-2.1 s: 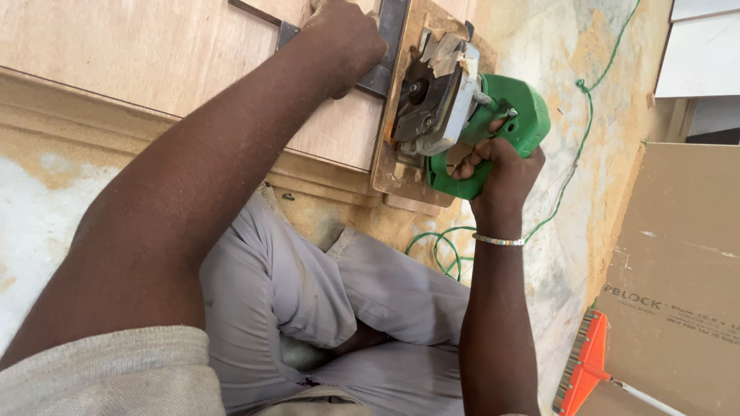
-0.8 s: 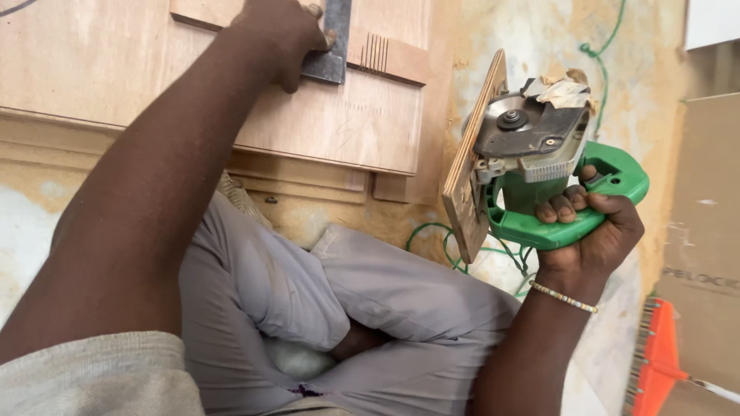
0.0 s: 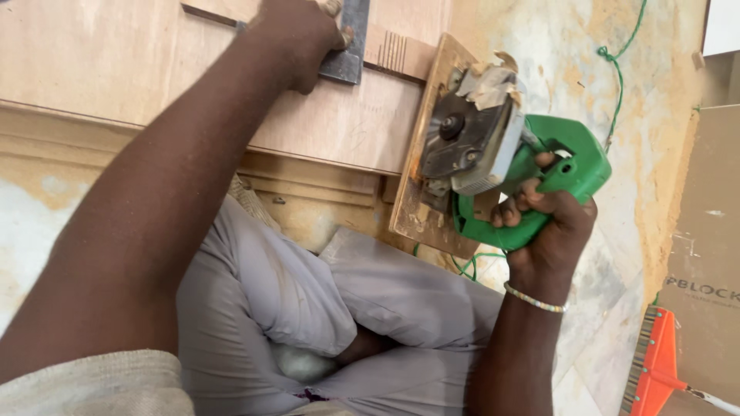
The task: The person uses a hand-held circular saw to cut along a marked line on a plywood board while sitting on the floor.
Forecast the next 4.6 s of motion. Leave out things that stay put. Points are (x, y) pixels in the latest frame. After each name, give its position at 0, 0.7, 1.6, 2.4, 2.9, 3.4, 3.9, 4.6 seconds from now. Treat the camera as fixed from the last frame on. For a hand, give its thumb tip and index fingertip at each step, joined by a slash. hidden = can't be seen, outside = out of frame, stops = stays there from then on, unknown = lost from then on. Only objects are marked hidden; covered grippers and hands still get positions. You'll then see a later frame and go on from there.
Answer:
green circular saw with plywood base: (491, 148) (423, 99) (422, 97) (417, 97) (418, 97) (418, 92) (422, 81) (442, 7)
metal try square: (348, 55) (294, 29) (288, 34) (282, 39) (284, 38) (284, 35) (287, 37) (291, 5)
left hand: (302, 78)/(334, 47) (302, 80)/(325, 56) (301, 76)/(319, 57) (306, 76)/(321, 55) (306, 71)/(319, 54) (305, 78)/(313, 54) (307, 70)/(319, 48) (303, 79)/(333, 48)
right hand: (544, 196)/(543, 156) (464, 140)/(460, 106) (461, 138)/(460, 109) (473, 115)/(463, 108) (454, 125)/(459, 110) (454, 120)/(460, 109) (459, 107)/(465, 95) outside

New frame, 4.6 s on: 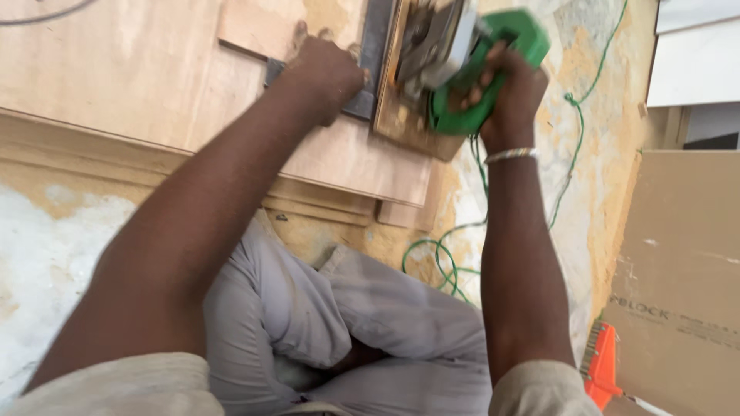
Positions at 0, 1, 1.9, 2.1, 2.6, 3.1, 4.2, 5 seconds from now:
green circular saw with plywood base: (453, 64) (526, 187) (530, 209) (535, 207) (519, 200) (517, 184) (517, 184) (526, 235)
green power cord: (573, 168) (573, 168) (573, 168) (573, 168) (573, 168) (632, 280) (591, 257) (573, 269)
metal try square: (368, 83) (354, 90) (336, 70) stops
left hand: (321, 115)/(350, 88) (309, 103)/(360, 72) (543, 278)/(548, 236) (546, 247)/(557, 224) (472, 268)/(486, 238) (491, 273)/(464, 249) (475, 268)/(474, 269) (539, 267)/(550, 218)
right hand: (498, 62)/(493, 60) (583, 220)/(574, 204) (527, 235)/(523, 228) (525, 235)/(519, 225) (522, 232)/(517, 233) (505, 283)/(475, 269) (499, 328)/(499, 319) (511, 266)/(511, 256)

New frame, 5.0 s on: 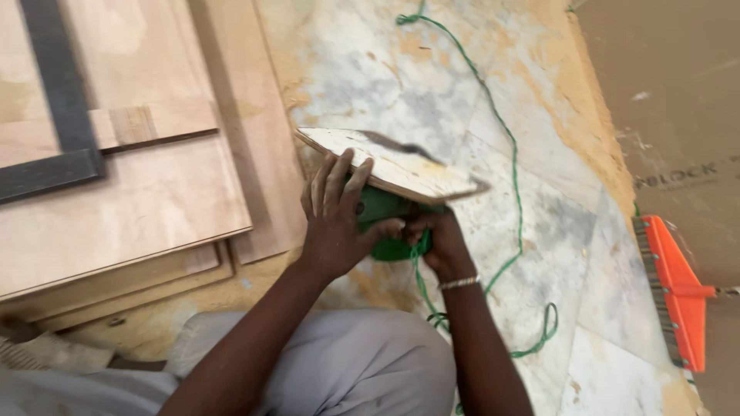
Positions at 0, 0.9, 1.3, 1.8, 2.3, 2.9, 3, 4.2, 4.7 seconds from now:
green circular saw with plywood base: (391, 188) (417, 228) (419, 242) (414, 266) (417, 284) (413, 298) (413, 298) (420, 259) (414, 287)
left hand: (393, 223)/(360, 164) (350, 172)/(355, 169) (361, 202)/(347, 171) (356, 206)/(341, 193) (347, 246)/(342, 225) (343, 249)/(314, 164) (349, 241)/(317, 183) (344, 235)/(352, 262) (324, 215)/(341, 256)
right hand: (410, 226)/(407, 215) (465, 269)/(453, 261) (480, 286)/(457, 283) (486, 324)/(466, 328) (494, 327)/(468, 328) (487, 302)/(466, 298) (488, 302)/(467, 297) (479, 282)/(459, 276) (464, 310)/(467, 323)

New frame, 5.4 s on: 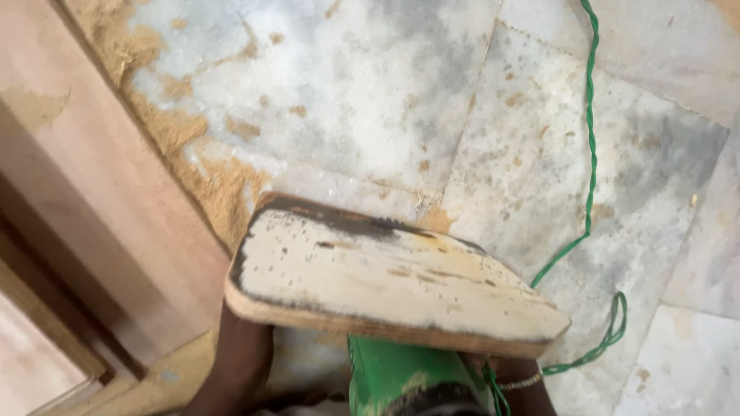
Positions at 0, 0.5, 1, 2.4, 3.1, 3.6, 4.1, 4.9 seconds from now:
green circular saw with plywood base: (399, 298) (393, 303) (389, 307) (397, 318) (398, 298) (411, 304) (398, 309) (280, 368)
left hand: (282, 282)/(293, 262) (264, 238)/(259, 201) (281, 265)/(263, 218) (288, 272)/(270, 237) (283, 266)/(257, 221) (284, 282)/(326, 310) (280, 275)/(343, 314) outside
right hand: (505, 322)/(493, 321) (516, 317)/(494, 314) (518, 302)/(487, 299) (497, 301)/(464, 300) (513, 293)/(476, 294) (506, 287)/(485, 293) (482, 310)/(475, 288) (361, 357)/(358, 343)

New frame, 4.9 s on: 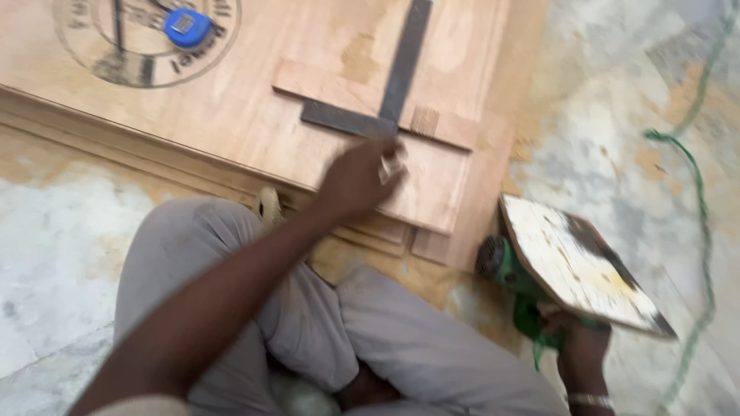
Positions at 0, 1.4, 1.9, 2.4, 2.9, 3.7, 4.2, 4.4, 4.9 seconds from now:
green circular saw with plywood base: (567, 275) (581, 270) (549, 216) (549, 216) (549, 216) (549, 216) (549, 216) (549, 216) (576, 251)
metal try square: (388, 113) (400, 124) (388, 110) (390, 110) (391, 107) (388, 107) (390, 103) (387, 111) (398, 113)
plywood strip with saw cuts: (368, 102) (368, 102) (368, 102) (385, 116) (385, 114) (381, 109) (375, 107) stops
left hand: (401, 174)/(396, 153) (360, 141)/(405, 117) (361, 126)/(402, 106) (364, 131)/(392, 113) (363, 131)/(397, 111) (361, 139)/(391, 116) (363, 130)/(390, 117) (360, 129)/(398, 109) (350, 132)/(405, 109)
right hand: (559, 316)/(549, 316) (573, 328)/(524, 324) (455, 156)/(452, 106) (433, 140)/(442, 109) (434, 137)/(441, 107) (432, 143)/(429, 95) (464, 186)/(479, 155) (626, 321)/(624, 320) (559, 307)/(511, 294)

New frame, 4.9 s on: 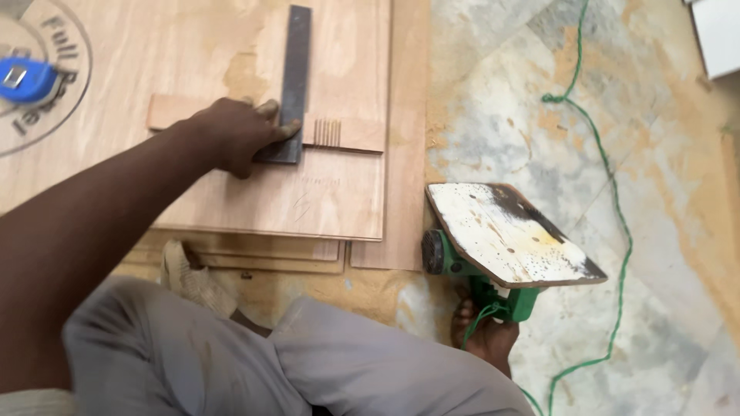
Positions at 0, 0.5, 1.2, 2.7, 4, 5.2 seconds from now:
green circular saw with plywood base: (506, 245) (501, 209) (329, 199) (264, 172) (272, 165) (267, 166)
metal try square: (289, 133) (289, 136) (293, 147) stops
left hand: (240, 164)/(300, 124) (244, 179)/(291, 133) (250, 178)/(294, 146) (259, 173)/(282, 156) (261, 175)/(287, 153) (259, 171)/(280, 152)
right hand: (504, 290)/(458, 290) (543, 259)/(528, 248) (465, 227)/(459, 191) (377, 194)/(374, 178) (380, 176)/(374, 159) (374, 180)/(372, 166)

